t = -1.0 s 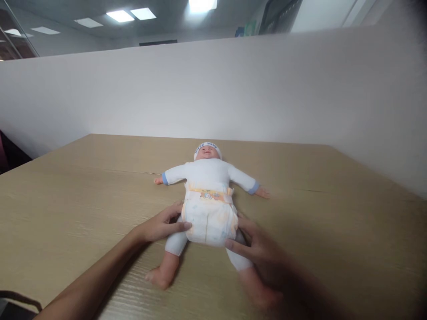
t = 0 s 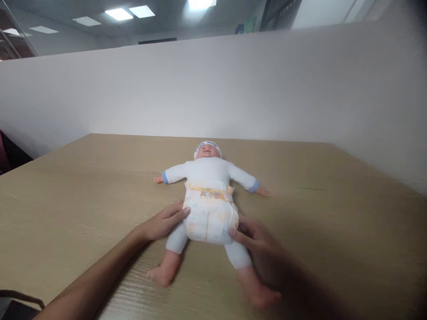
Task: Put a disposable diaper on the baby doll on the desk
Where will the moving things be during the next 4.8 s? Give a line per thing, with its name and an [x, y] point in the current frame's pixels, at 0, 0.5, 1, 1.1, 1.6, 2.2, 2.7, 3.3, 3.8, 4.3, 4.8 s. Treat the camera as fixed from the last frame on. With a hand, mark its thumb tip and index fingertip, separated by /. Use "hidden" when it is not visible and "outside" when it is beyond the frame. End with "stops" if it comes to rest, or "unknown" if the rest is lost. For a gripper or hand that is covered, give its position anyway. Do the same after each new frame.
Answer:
left hand: [190, 208]/[200, 214] [189, 206]/[199, 210] [191, 203]/[200, 214] [198, 215]/[200, 224] [203, 224]/[202, 226] [206, 250]/[201, 228] [204, 248]/[200, 237] [196, 229]/[200, 223] [190, 207]/[190, 212] [183, 197]/[181, 205] [177, 183]/[175, 176]
right hand: [227, 227]/[220, 225] [229, 224]/[217, 207] [221, 222]/[214, 222] [216, 226]/[211, 220] [214, 229]/[211, 226] [212, 242]/[209, 223] [210, 238]/[209, 229] [220, 239]/[213, 223] [232, 214]/[217, 210] [239, 204]/[243, 219] [246, 187]/[247, 184]

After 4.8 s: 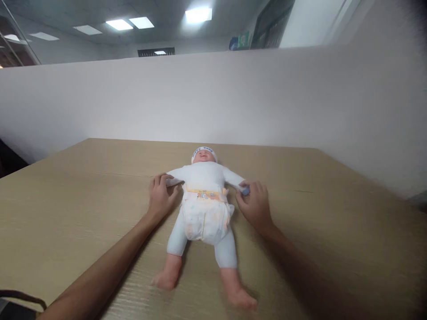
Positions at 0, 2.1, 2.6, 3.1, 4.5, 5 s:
baby doll in white outfit: [205, 185] outside hidden outside outside hidden
white disposable diaper: [206, 216] [206, 216] outside outside hidden hidden
right hand: [240, 190]/[240, 187] outside unknown

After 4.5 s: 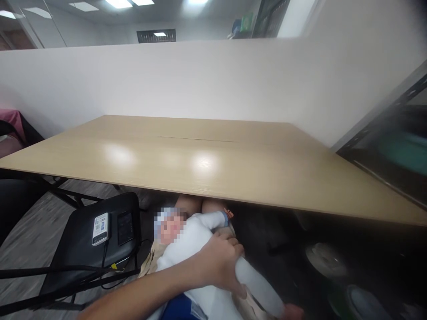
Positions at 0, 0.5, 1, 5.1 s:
baby doll in white outfit: [204, 256] [195, 252] [184, 251] [205, 141]
white disposable diaper: hidden hidden [229, 259] [203, 167]
left hand: [247, 289]/[241, 261] [225, 296]/[229, 259] [203, 294]/[211, 261] [195, 127]/[203, 133]

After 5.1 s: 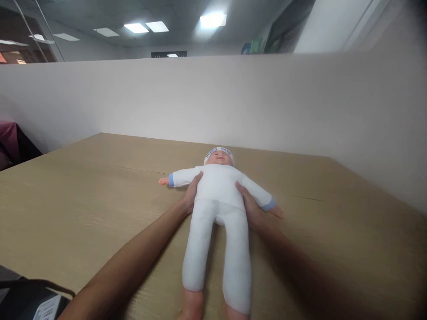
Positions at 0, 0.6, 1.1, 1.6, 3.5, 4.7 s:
baby doll in white outfit: [219, 191] [216, 180] [215, 181] [216, 178] stops
white disposable diaper: [217, 269] [207, 230] [100, 67] hidden hidden hidden
left hand: [204, 172]/[215, 175] [202, 163]/[211, 166] [201, 169]/[210, 166] [202, 166]/[208, 168] [203, 183]/[204, 175] outside

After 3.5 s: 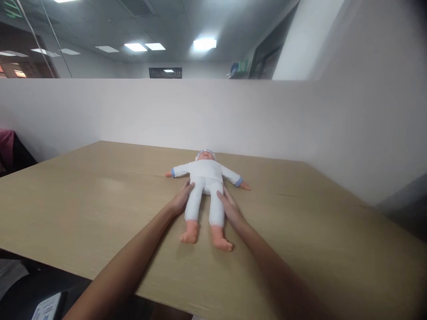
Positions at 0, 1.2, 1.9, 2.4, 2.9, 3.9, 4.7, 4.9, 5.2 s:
white disposable diaper: hidden hidden hidden [211, 225] [207, 254] [208, 293] [199, 265] [199, 263] [198, 261]
left hand: [195, 182]/[197, 177] outside [182, 264]/[181, 235] [185, 236]/[187, 221] [182, 244]/[187, 224] [197, 238]/[223, 238] [216, 213]/[224, 213] [221, 208]/[227, 203] [220, 191]/[225, 188]
right hand: [217, 190]/[218, 183] outside [273, 307]/[272, 305] [264, 253]/[269, 243] [187, 279]/[191, 246] [181, 307]/[181, 263] [184, 279]/[180, 246] [185, 278]/[180, 244] [188, 270]/[180, 242]

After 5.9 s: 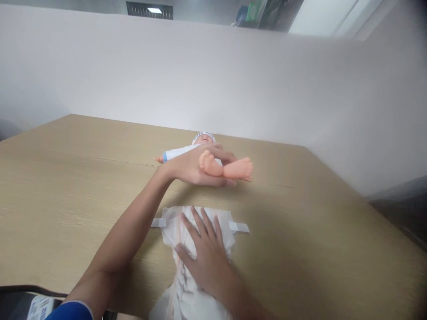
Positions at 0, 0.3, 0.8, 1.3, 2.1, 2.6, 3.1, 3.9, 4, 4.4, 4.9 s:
white disposable diaper: [195, 271] [190, 255] [190, 239] [194, 225] [196, 220] [193, 219] [198, 215] [198, 220] [198, 222] [201, 227] [201, 227]
left hand: [235, 187]/[234, 179] [232, 171]/[225, 167] [233, 165]/[232, 159] [231, 166]/[232, 162] [231, 167]/[233, 160] [231, 169]/[233, 161] [234, 171]/[235, 163] [230, 190]/[227, 180] [230, 194]/[227, 183] [223, 206]/[224, 191] [208, 230]/[218, 211]
right hand: [181, 243]/[182, 215] [177, 222]/[180, 199] [179, 205]/[184, 188] [181, 195]/[187, 178] [183, 190]/[188, 175] [203, 212]/[201, 195] [204, 212]/[200, 196] [203, 212]/[200, 196] [203, 212]/[200, 196] [214, 201]/[221, 196] unknown

